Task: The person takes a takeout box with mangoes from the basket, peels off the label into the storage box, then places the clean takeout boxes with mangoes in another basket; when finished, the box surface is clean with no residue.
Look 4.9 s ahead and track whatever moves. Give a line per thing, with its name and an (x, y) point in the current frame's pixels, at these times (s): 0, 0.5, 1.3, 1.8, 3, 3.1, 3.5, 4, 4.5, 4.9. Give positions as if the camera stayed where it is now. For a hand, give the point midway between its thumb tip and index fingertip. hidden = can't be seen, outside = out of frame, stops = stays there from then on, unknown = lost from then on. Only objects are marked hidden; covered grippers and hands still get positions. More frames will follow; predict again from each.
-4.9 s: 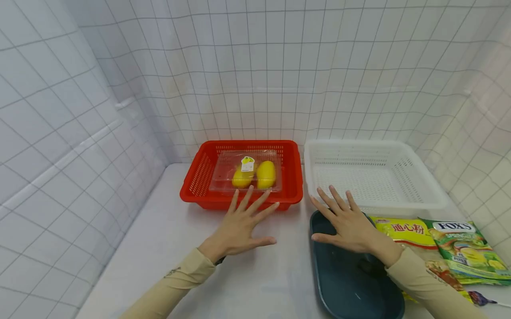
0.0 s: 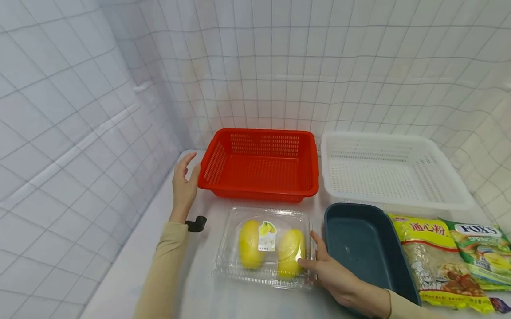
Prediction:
white and yellow mango label: (267, 237) (267, 235) (267, 236) (266, 237) (265, 235) (265, 234) (266, 228) (303, 200) (349, 213) (353, 236)
left hand: (192, 161) (241, 234) (245, 240) (245, 240) unknown
right hand: (296, 245) (297, 246) (276, 230) (262, 250) (260, 244) (259, 242) (262, 232) (302, 205) (346, 216) (347, 237)

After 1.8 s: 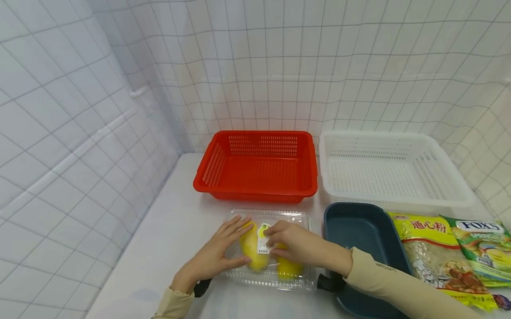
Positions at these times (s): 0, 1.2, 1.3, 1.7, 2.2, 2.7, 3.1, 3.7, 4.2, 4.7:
white and yellow mango label: (264, 238) (264, 236) (263, 235) (264, 230) (302, 201) (348, 213) (353, 236) (354, 250) stops
right hand: (261, 252) (259, 245) (258, 244) (260, 233) (300, 206) (345, 216) (347, 237) (349, 255) stops

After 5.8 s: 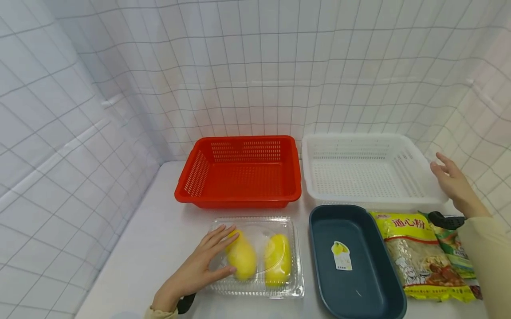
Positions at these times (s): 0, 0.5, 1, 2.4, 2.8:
clear plastic takeout box with two mangoes: hidden (255, 257) (255, 257) (268, 235) (311, 168)
right hand: (426, 157) (416, 165) stops

